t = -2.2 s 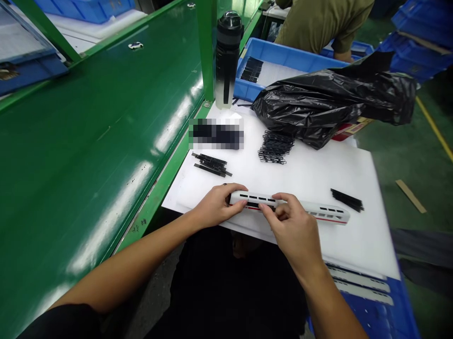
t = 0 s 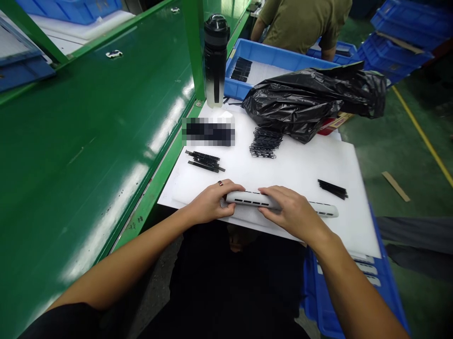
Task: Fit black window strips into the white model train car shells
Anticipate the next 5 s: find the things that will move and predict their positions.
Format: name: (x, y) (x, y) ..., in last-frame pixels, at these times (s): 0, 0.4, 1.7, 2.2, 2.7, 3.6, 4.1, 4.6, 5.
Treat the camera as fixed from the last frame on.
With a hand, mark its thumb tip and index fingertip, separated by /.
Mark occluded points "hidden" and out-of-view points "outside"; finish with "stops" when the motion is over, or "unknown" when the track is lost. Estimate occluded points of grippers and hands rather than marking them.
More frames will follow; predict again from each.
black window strip: hidden hidden (281, 173) (305, 169) (243, 197) (248, 203) (248, 204) (248, 196) (248, 197)
left hand: (233, 204)/(246, 191) (237, 196)/(240, 182) (236, 190)/(239, 189) (235, 190)/(239, 189) (234, 187)/(239, 191) (240, 202)/(238, 202) (236, 199)/(241, 200) (233, 190)/(239, 186) (234, 191)/(239, 189)
right hand: (263, 206)/(258, 191) (266, 205)/(266, 197) (292, 178)/(288, 178) (309, 174)/(305, 175) (249, 197)/(254, 200) (259, 204)/(261, 208) (264, 206)/(264, 210) (266, 211)/(264, 198) (266, 212)/(262, 202)

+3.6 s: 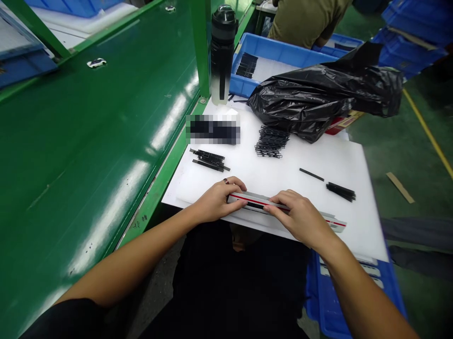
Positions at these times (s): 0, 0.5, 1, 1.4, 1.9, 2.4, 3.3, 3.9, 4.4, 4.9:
white train car shell: (286, 210) (288, 210) (287, 209) (287, 208) (289, 203) (289, 204) (288, 204) (287, 208) (289, 209) (302, 216)
left hand: (247, 203)/(244, 202) (243, 200)/(248, 201) (240, 191)/(246, 187) (240, 191)/(245, 189) (240, 200)/(245, 186) (240, 203)/(244, 188) (240, 205)/(244, 191) (239, 209)/(250, 198) (240, 209)/(251, 198) (261, 220)/(276, 194)
right hand: (266, 205)/(268, 209) (271, 208)/(270, 211) (273, 212)/(271, 200) (272, 214)/(269, 203) (271, 210)/(272, 193) (271, 206)/(272, 195) (271, 206)/(271, 197) (261, 209)/(257, 198) (266, 209)/(263, 200) (276, 215)/(282, 192)

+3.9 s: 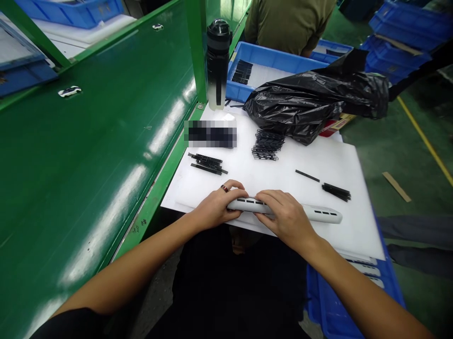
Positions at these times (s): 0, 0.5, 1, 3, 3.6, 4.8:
white train car shell: (284, 209) (286, 211) (303, 219) hidden (19, 250) (19, 250)
white train car shell: hidden hidden hidden outside (368, 259) (281, 196)
left hand: (237, 211)/(248, 200) (238, 211)/(248, 200) (259, 221)/(271, 195) unknown
right hand: (258, 211)/(254, 200) (264, 210)/(260, 201) (273, 216)/(278, 193) (407, 304)/(407, 302) (339, 223)/(330, 204) (265, 191)/(259, 192)

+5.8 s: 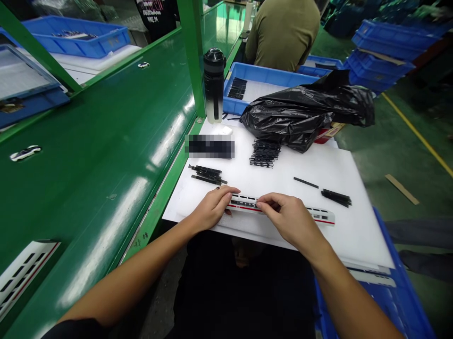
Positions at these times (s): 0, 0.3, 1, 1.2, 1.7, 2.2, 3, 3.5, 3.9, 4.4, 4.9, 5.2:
white train car shell: (280, 208) (280, 209) (278, 214) (278, 214) (277, 215) (275, 213) (279, 220) (280, 212) stops
black slotted window insert: (246, 202) (245, 203) (245, 213) (248, 212) (247, 213) (250, 210) hidden hidden hidden hidden hidden hidden
black slotted window insert: hidden hidden hidden hidden hidden hidden (263, 166) (263, 166) (245, 206) (246, 209) stops
left hand: (232, 195)/(240, 194) (235, 198)/(240, 195) (238, 210)/(241, 200) (239, 209)/(242, 199) (238, 211)/(241, 201) (239, 205)/(242, 198) (236, 218)/(246, 207) (236, 216)/(243, 194) (238, 217)/(242, 188) (239, 210)/(244, 199) stops
right hand: (258, 204)/(255, 205) (257, 204)/(255, 205) (249, 210)/(252, 203) (257, 211)/(254, 203) (256, 213)/(256, 205) (237, 168)/(236, 169) (264, 166)/(262, 168) (265, 166)/(264, 167) (252, 209)/(251, 211) (249, 211)/(247, 212) (255, 208)/(256, 209) (256, 214)/(250, 206)

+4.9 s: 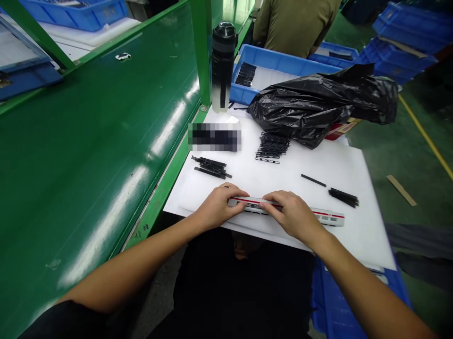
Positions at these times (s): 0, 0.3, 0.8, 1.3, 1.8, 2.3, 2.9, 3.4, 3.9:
left hand: (245, 203)/(250, 198) (245, 201)/(249, 196) (246, 202)/(250, 196) (246, 203)/(250, 194) (250, 215)/(253, 195) stops
right hand: (261, 204)/(261, 205) (262, 211)/(256, 201) (268, 216)/(261, 208) (270, 214)/(261, 206) (254, 179)/(249, 179) (224, 165)/(224, 168) (218, 162)/(220, 162) (224, 161)/(222, 164) (217, 159)/(216, 161)

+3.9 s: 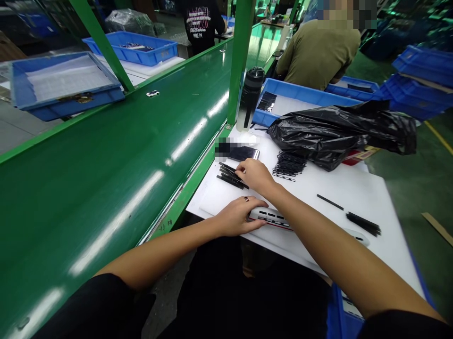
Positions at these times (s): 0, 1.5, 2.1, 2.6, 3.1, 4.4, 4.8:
black window strip: (331, 202) (331, 202) (331, 202) (331, 202) (331, 202) (294, 215) (284, 217)
black window strip: (232, 170) (270, 216) (270, 221) hidden hidden hidden hidden
left hand: (266, 225)/(269, 208) (258, 212)/(265, 204) (262, 220)/(268, 207) (264, 223)/(267, 211) (261, 223)/(268, 212) (253, 218)/(270, 213) (259, 224)/(272, 208)
right hand: (238, 171)/(237, 172) (283, 219)/(280, 208) (287, 224)/(283, 212) (275, 226)/(279, 213) (282, 229)/(282, 214) (306, 221)/(304, 217) (295, 224)/(292, 217)

